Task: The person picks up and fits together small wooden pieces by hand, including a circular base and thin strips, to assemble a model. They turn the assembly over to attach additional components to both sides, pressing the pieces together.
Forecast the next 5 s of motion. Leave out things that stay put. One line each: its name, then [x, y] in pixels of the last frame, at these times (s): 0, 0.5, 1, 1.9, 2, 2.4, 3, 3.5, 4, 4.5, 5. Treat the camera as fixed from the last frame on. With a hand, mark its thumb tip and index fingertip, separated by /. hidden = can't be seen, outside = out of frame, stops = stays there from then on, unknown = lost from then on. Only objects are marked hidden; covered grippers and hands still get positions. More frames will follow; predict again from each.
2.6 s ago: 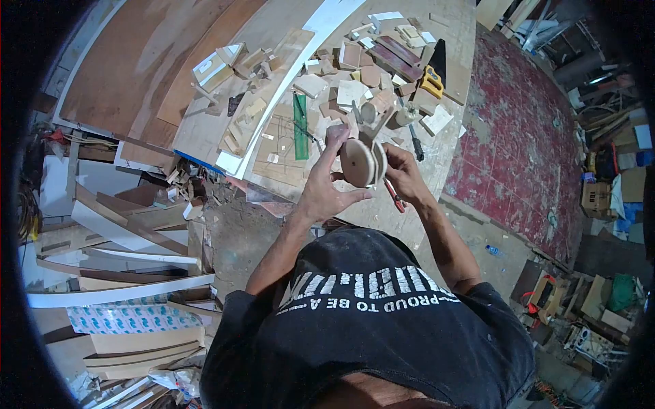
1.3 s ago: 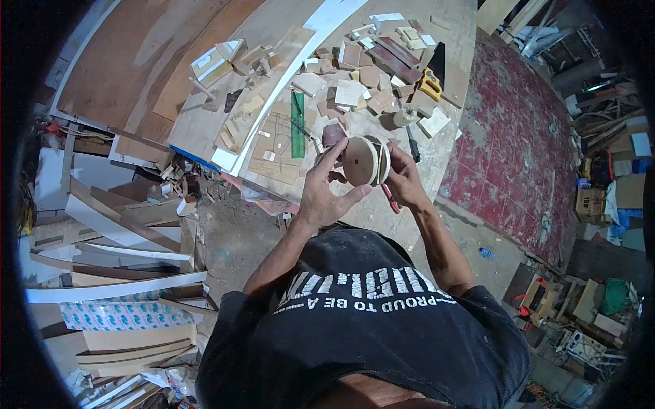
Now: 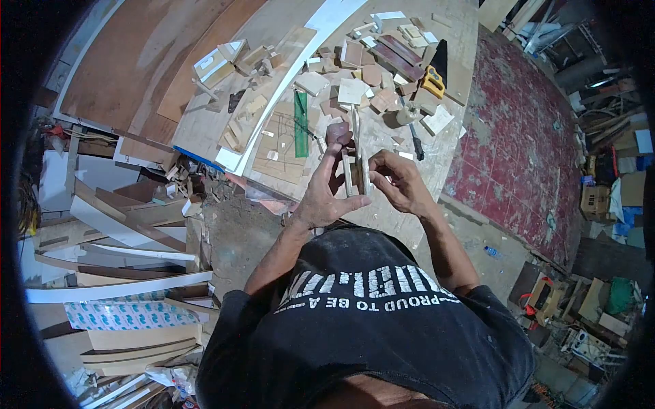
wooden model assembly with round discs and thin strips: [355, 168] [354, 168] [349, 165] [356, 163] [356, 163] [351, 163] [347, 160] [346, 159] [346, 162] [357, 166] [368, 161]
left hand: [369, 202]/[350, 138] [360, 195]/[342, 132] [363, 194]/[340, 131] [363, 192]/[343, 137] [363, 191]/[344, 138] [359, 188]/[346, 142] [359, 185]/[340, 139] [359, 189]/[336, 134] [358, 188]/[335, 138] [371, 195]/[345, 137] [383, 186]/[356, 135]
right hand: [372, 175]/[373, 171] [370, 171]/[372, 171] [367, 172]/[369, 169] [367, 166]/[366, 165] [367, 166]/[366, 164] [365, 164]/[365, 164] [361, 163]/[359, 162] [360, 161]/[359, 158] [362, 167]/[361, 164] [370, 165]/[371, 168] [381, 163]/[378, 162]

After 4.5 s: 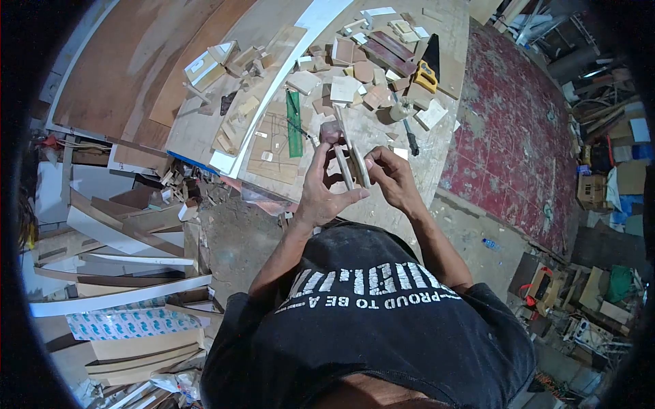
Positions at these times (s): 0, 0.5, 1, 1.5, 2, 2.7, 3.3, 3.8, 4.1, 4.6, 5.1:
wooden model assembly with round discs and thin strips: [352, 165] [364, 160] [335, 172] [337, 174] [343, 178] [272, 206] [235, 197] [262, 152] [289, 147] [341, 151] [359, 147]
small wooden block: hidden hidden hidden hidden hidden hidden hidden [277, 153] [309, 150] [354, 152] [369, 149]
left hand: [367, 193]/[339, 136] [379, 184]/[350, 133] [343, 177]/[342, 154] [337, 176]/[333, 157] [346, 183]/[338, 164] [271, 208]/[264, 202] [233, 201]/[226, 196] [268, 155]/[252, 147] [300, 153]/[278, 141] [345, 160]/[327, 136] [360, 155]/[348, 131]
right hand: [365, 163]/[366, 166] [376, 161]/[373, 160] [352, 182]/[351, 174] [369, 160]/[363, 163] [363, 191]/[358, 179] [378, 169]/[378, 169] [299, 175]/[297, 168] [278, 159]/[279, 150] [310, 155]/[312, 144] [354, 159]/[355, 148] [368, 156]/[371, 147]

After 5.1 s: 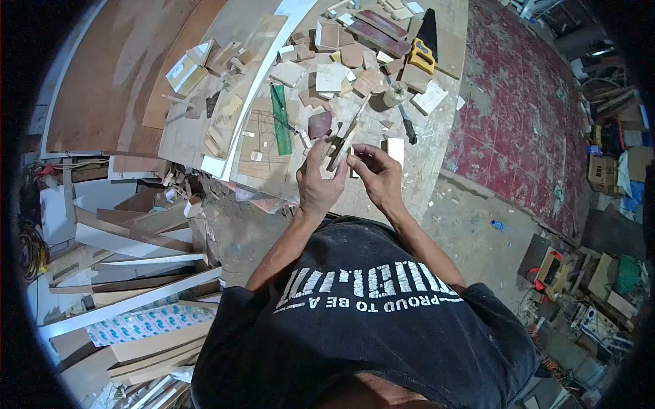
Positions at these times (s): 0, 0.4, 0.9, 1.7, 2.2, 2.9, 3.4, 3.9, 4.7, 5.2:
wooden model assembly with round discs and thin strips: [339, 151] [335, 143] [322, 156] [312, 153] [317, 153] [311, 148] [305, 145] [313, 148] stops
small wooden block: [351, 152] [352, 144] [335, 152] [323, 152] [328, 152] stops
left hand: [342, 160]/[324, 136] [328, 155]/[326, 131] [306, 160]/[310, 148] [302, 158]/[303, 146] [304, 158]/[306, 151] [296, 148]/[299, 142] [294, 149]/[293, 142] [298, 155]/[299, 148] [296, 151]/[301, 146] [296, 155]/[299, 151]
right hand: [350, 161]/[353, 149] [353, 152]/[358, 138] [336, 160]/[337, 150] [325, 162]/[327, 146] [326, 155]/[328, 157] [326, 160]/[327, 147] [336, 150]/[329, 137] [332, 159]/[330, 140] [336, 150]/[333, 144] [335, 152]/[330, 148]

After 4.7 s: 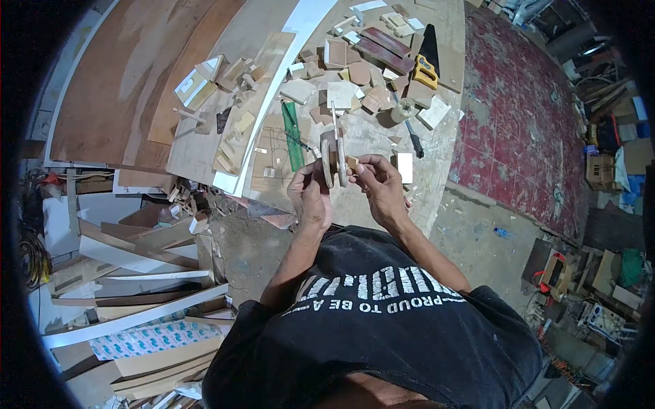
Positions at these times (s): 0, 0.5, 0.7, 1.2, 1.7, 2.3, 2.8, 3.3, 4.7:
wooden model assembly with round discs and thin strips: [334, 162] [335, 165] [334, 166] [336, 167] [339, 170] [348, 175] [352, 172] [351, 162] [339, 160]
left hand: [320, 167]/[323, 162] [319, 171]/[321, 167] [319, 171]/[322, 168] [324, 174]/[326, 171] [325, 175]/[326, 171] [331, 173]/[331, 171] [333, 168]/[335, 166] [330, 161]/[333, 158] [325, 162]/[327, 154]
right hand: [359, 166]/[355, 160] [358, 168]/[352, 164] [357, 170]/[352, 166] [357, 172]/[352, 168] [359, 174]/[355, 170] [359, 181]/[355, 182] [364, 179]/[361, 177] [362, 174]/[363, 171] [354, 161]/[357, 171]

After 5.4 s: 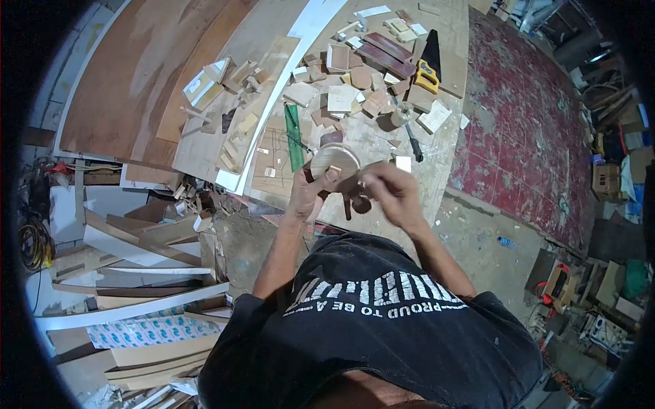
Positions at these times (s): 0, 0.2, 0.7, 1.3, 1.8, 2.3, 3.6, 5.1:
wooden model assembly with round discs and thin strips: [337, 170] [346, 176] [349, 184] [344, 185] [346, 179] [355, 180] [352, 188] [342, 162]
left hand: [336, 176]/[335, 157] [325, 177]/[338, 160] [324, 180]/[344, 163] [319, 180]/[343, 165] [320, 170]/[341, 163] [325, 173]/[345, 165] [319, 189]/[342, 172] [326, 174]/[326, 150]
right hand: [368, 180]/[361, 176] [368, 173]/[360, 164] [363, 182]/[366, 182] [355, 183]/[359, 197] [360, 179]/[362, 191] [368, 176]/[371, 182] [371, 196]/[363, 182] [360, 162]/[363, 165]

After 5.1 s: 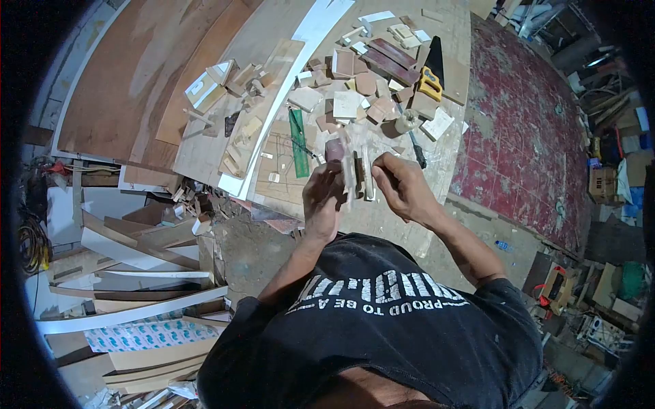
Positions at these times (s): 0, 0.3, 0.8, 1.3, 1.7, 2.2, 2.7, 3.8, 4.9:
wooden model assembly with round discs and thin strips: [356, 172] [348, 165] [340, 160] [335, 163] [333, 163] [325, 160] [325, 163] [331, 168] [355, 174]
left hand: [340, 183]/[339, 159] [353, 187]/[338, 155] [352, 171]/[350, 156] [341, 169]/[332, 153] [336, 170]/[328, 155] [329, 172]/[325, 159] [333, 174]/[323, 158] [335, 186]/[322, 163] [333, 188]/[333, 175]
right hand: [375, 172]/[377, 175] [370, 168]/[372, 168] [359, 167]/[362, 167] [359, 185]/[356, 171] [348, 177]/[349, 171] [343, 180]/[342, 170] [342, 170]/[349, 173] [345, 175]/[346, 183] [364, 174]/[357, 184]

